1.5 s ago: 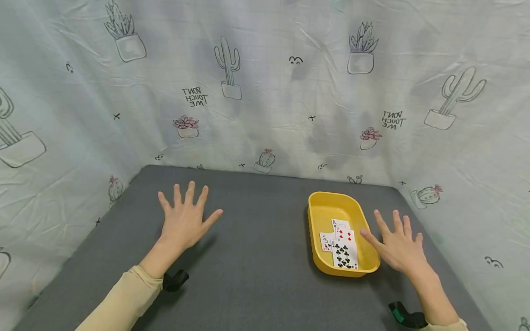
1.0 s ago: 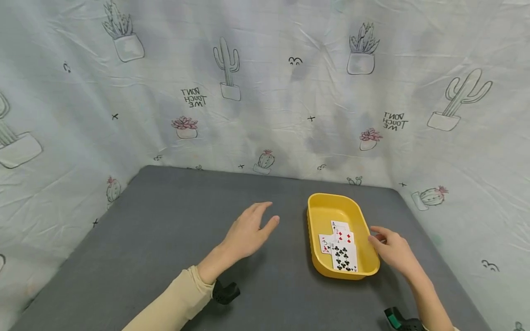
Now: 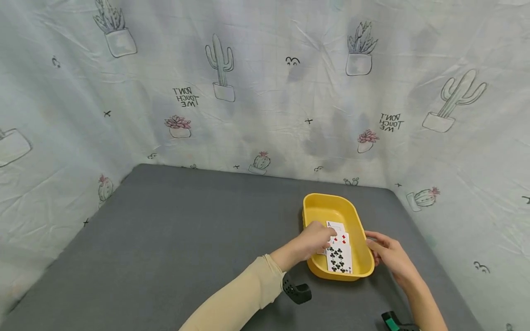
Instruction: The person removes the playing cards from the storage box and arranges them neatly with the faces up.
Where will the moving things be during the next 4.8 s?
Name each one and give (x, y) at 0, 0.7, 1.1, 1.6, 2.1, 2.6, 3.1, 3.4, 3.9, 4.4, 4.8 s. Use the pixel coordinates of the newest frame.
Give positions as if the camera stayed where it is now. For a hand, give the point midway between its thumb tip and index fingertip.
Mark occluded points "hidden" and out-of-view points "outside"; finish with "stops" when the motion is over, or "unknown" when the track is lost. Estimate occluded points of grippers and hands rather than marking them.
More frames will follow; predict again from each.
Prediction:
ten of clubs playing card: (339, 258) (343, 259) (346, 258) (347, 258) (347, 251) (345, 254) (343, 246) (341, 245) (341, 238) (292, 212) (287, 222)
left hand: (335, 239) (336, 238) (339, 240) (338, 252) (333, 248) (332, 247) (333, 240) (333, 238) (330, 228) (280, 207) (277, 219)

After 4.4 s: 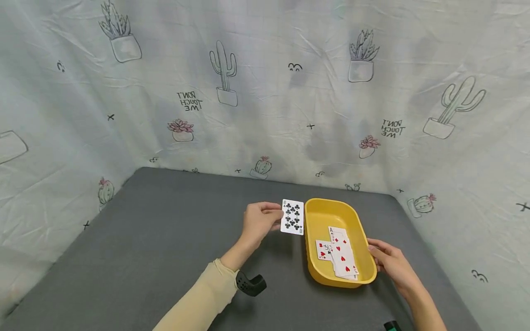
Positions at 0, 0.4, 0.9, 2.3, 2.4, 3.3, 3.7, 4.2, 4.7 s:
ten of clubs playing card: (292, 217) (288, 227) (289, 230) stops
left hand: (281, 212) (278, 224) (277, 229) (270, 225) (271, 222) (344, 231) (339, 237) (337, 237) unknown

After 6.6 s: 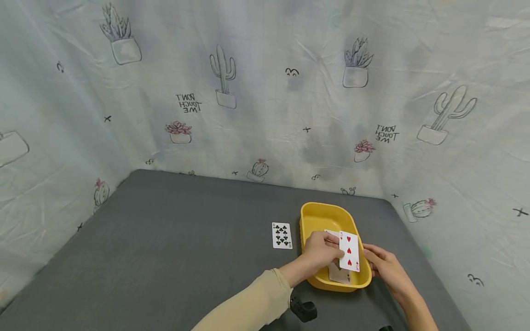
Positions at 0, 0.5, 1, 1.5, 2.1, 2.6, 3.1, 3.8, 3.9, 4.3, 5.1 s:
three of hearts playing card: (349, 251) (319, 233) (271, 216) (260, 221) (257, 231) stops
left hand: (340, 251) (310, 232) (263, 216) (251, 220) (246, 230) (247, 230) (247, 229) (245, 227) (246, 226) (258, 211) (323, 227)

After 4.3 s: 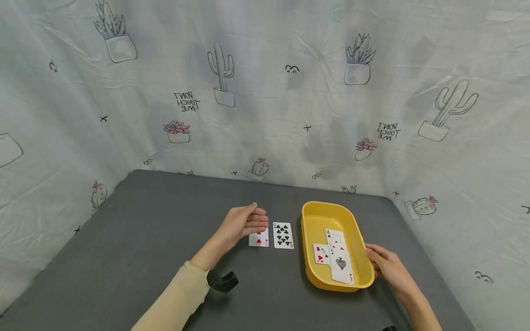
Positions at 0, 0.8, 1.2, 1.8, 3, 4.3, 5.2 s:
ace of spades playing card: (341, 264) (341, 264) (341, 264) (342, 263) (348, 261) (344, 243) (344, 245)
left hand: (258, 211) (326, 227) (337, 243) (340, 248) (343, 260) (338, 246) (335, 246)

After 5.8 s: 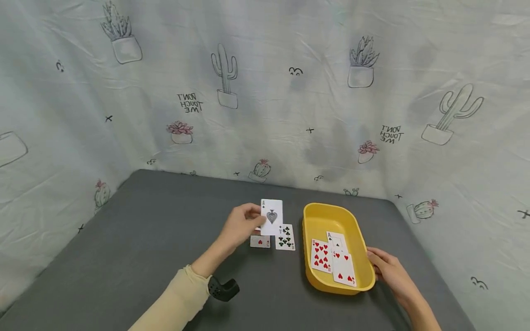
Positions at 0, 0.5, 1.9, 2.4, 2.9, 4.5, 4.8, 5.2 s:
ace of spades playing card: (272, 217) (235, 221) (233, 228) (236, 227) stops
left hand: (262, 218) (225, 220) (223, 228) (224, 227) (223, 229) (341, 251) (338, 253) (341, 257)

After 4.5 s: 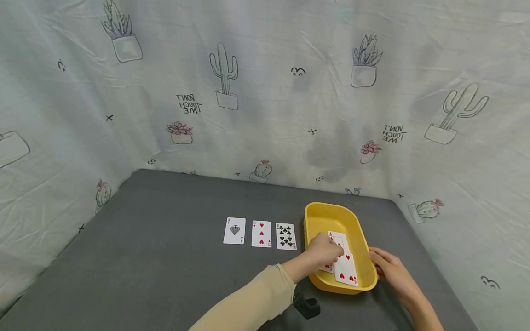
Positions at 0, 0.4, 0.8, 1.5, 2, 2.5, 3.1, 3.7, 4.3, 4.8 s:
four of hearts playing card: (344, 268) (349, 267) (351, 268) (351, 262) (351, 254) (354, 250) (327, 246) (275, 240) (238, 228) (213, 220)
left hand: (340, 256) (338, 257) (341, 262) (342, 265) (341, 257) (345, 253) (318, 248) (265, 242) (226, 232) (202, 224)

